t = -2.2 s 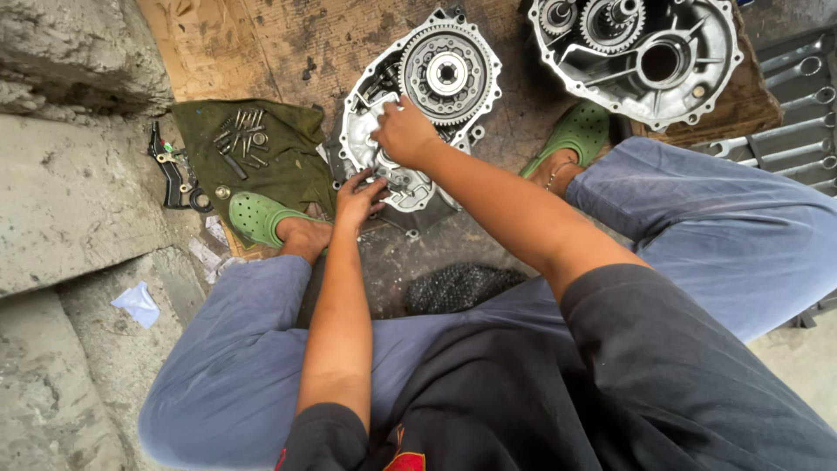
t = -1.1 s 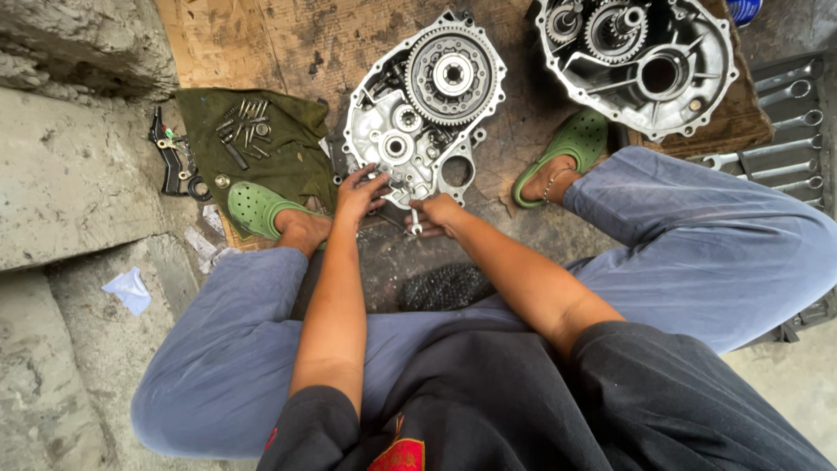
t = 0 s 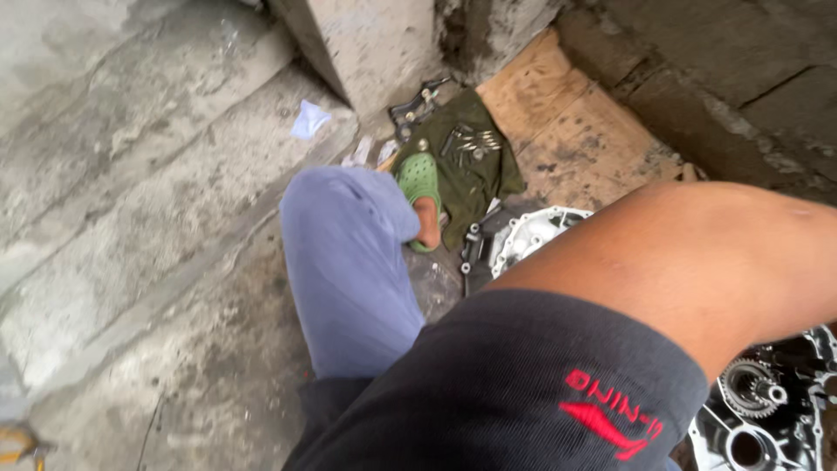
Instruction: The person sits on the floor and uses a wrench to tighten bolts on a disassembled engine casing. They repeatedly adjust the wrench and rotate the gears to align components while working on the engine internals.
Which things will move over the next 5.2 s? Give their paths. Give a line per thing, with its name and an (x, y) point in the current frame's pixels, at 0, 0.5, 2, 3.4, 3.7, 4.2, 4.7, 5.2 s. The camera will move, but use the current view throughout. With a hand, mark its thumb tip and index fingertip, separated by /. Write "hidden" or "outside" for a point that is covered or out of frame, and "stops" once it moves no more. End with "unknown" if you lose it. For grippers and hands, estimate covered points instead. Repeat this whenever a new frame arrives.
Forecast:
small silver wrench: hidden hidden (565, 291) (509, 305) (505, 289) (507, 285) (506, 281) (544, 252)
left hand: (757, 178)/(772, 131) (777, 225)/(794, 180) (524, 275)/(515, 260) (523, 262)/(515, 248) (523, 258)/(515, 244) (524, 248)/(516, 235) (520, 242)/(512, 229) (518, 241)/(511, 229)
right hand: (516, 270)/(514, 282) (511, 280)/(509, 289) (566, 290)/(566, 292) (517, 294)/(511, 296) (517, 282)/(507, 281) (515, 271)/(505, 279) (513, 267)/(508, 275) (543, 257)/(549, 260)

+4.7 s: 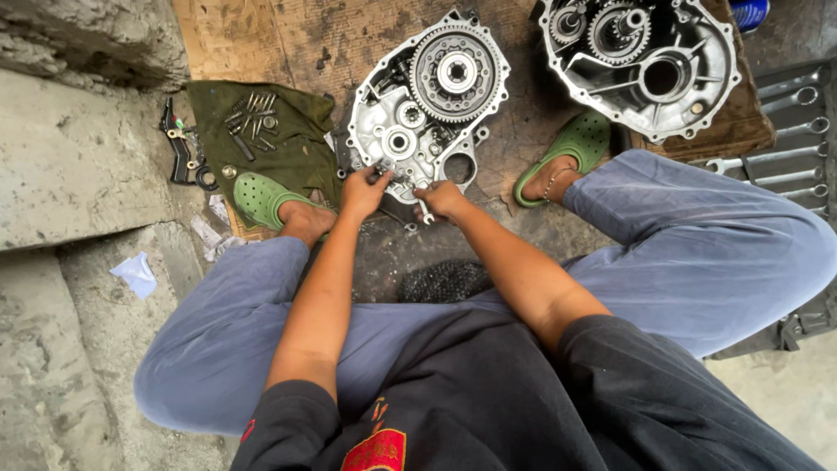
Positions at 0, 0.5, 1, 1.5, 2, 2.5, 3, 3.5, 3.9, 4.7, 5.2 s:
small silver wrench: (421, 204) (415, 153) (440, 186) (438, 183) (436, 168) (425, 209) (434, 152) (413, 166) (412, 177) (423, 141) (409, 178)
right hand: (411, 191)/(417, 198) (419, 159)/(425, 153) (429, 184)/(433, 184) (433, 185)/(435, 187) (429, 167)/(436, 162) (422, 202)/(427, 205) (438, 162)/(441, 160) (417, 161)/(424, 160) (415, 177)/(419, 176) (415, 141)/(420, 136) (413, 180)/(421, 183)

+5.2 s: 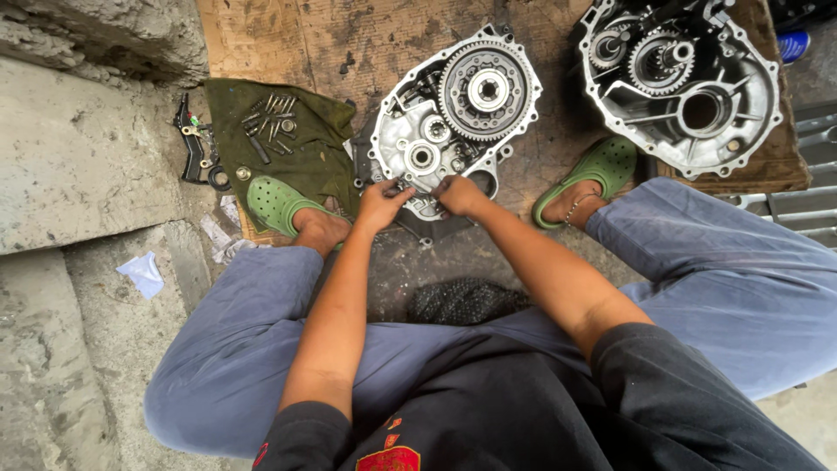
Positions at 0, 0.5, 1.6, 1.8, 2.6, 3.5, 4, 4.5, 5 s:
small silver wrench: (428, 188) (406, 147) (407, 153) (438, 138) (417, 155) (429, 187) (419, 158) (441, 180) (424, 188)
right hand: (432, 191)/(439, 194) (409, 144)/(407, 139) (413, 146)/(410, 143) (435, 148)/(439, 143) (423, 157)/(422, 151) (432, 192)/(443, 194) (424, 159)/(423, 151) (439, 181)/(450, 177) (431, 187)/(440, 194)

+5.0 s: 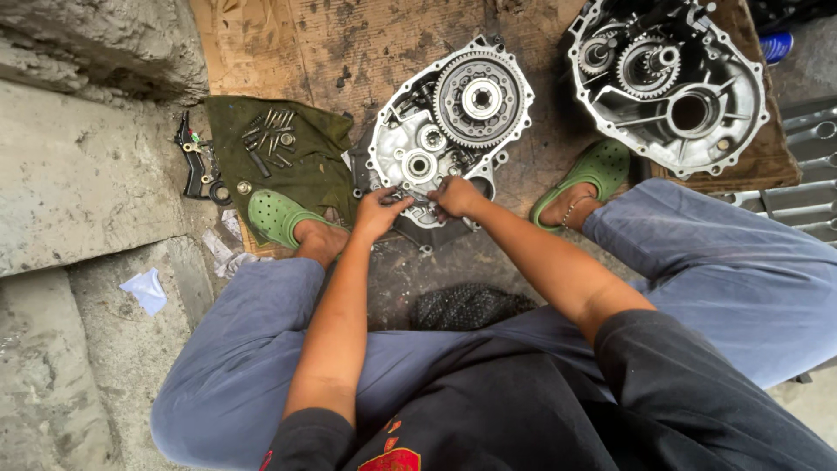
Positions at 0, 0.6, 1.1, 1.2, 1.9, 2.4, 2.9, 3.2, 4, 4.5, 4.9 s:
small silver wrench: (421, 196) (404, 162) (431, 195) (426, 197) (462, 162) (424, 198) (411, 160) (453, 173) (412, 165) (436, 189) (420, 195)
right hand: (427, 194)/(437, 201) (411, 161)/(407, 153) (431, 196)/(439, 194) (428, 199)/(437, 199) (452, 168)/(455, 162) (430, 204)/(433, 204) (417, 158)/(415, 154) (447, 175)/(451, 168) (417, 163)/(414, 157) (435, 190)/(442, 186) (424, 195)/(437, 197)

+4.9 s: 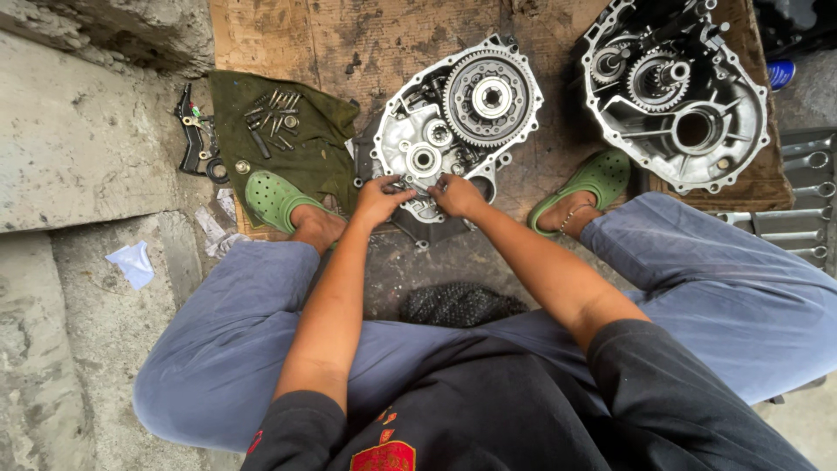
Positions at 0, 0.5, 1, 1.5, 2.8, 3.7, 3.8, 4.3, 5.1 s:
small silver wrench: (424, 188) (422, 149) (422, 186) (417, 158) (430, 183) (409, 151) (418, 140) (421, 191) (471, 166)
right hand: (428, 188)/(440, 192) (425, 155)/(431, 148) (428, 187)/(438, 186) (423, 160)/(429, 153) (429, 188)/(439, 185) (415, 155)/(413, 143) (420, 152)/(424, 142) (425, 189)/(436, 195) (464, 168)/(471, 159)

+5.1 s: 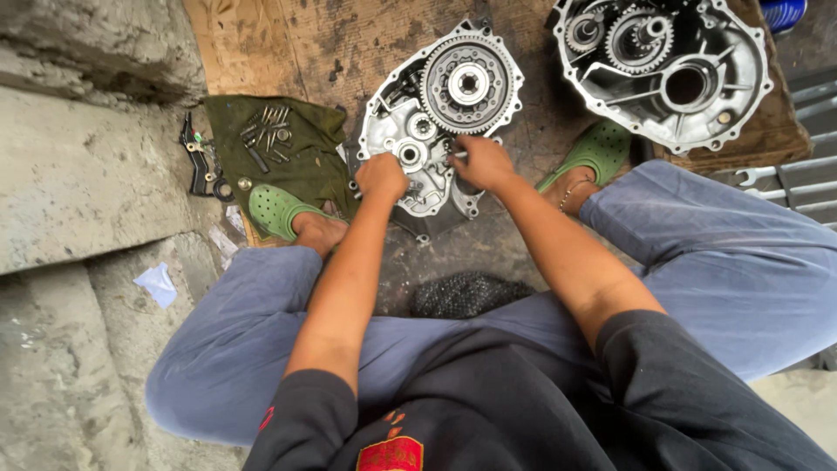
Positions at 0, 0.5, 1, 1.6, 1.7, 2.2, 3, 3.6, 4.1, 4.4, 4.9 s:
small silver wrench: (456, 154) (463, 153) (464, 154) (441, 165) (439, 160) (419, 163) (420, 154) (419, 161) (419, 160) (416, 157) (417, 151)
left hand: (399, 175)/(394, 170) (397, 161)/(392, 159) (397, 165)/(393, 163) (395, 164)/(393, 162) (395, 165)/(393, 161) (396, 163)/(393, 162) (394, 159)/(389, 159) stops
right hand: (449, 158)/(456, 148) (455, 154)/(463, 149) (457, 156)/(463, 151) (434, 165)/(448, 164) (429, 163)/(446, 160) (426, 183)/(434, 175) (421, 180)/(428, 162) (422, 177)/(430, 162) (422, 179)/(431, 163) (420, 179)/(427, 162) (417, 180)/(424, 160)

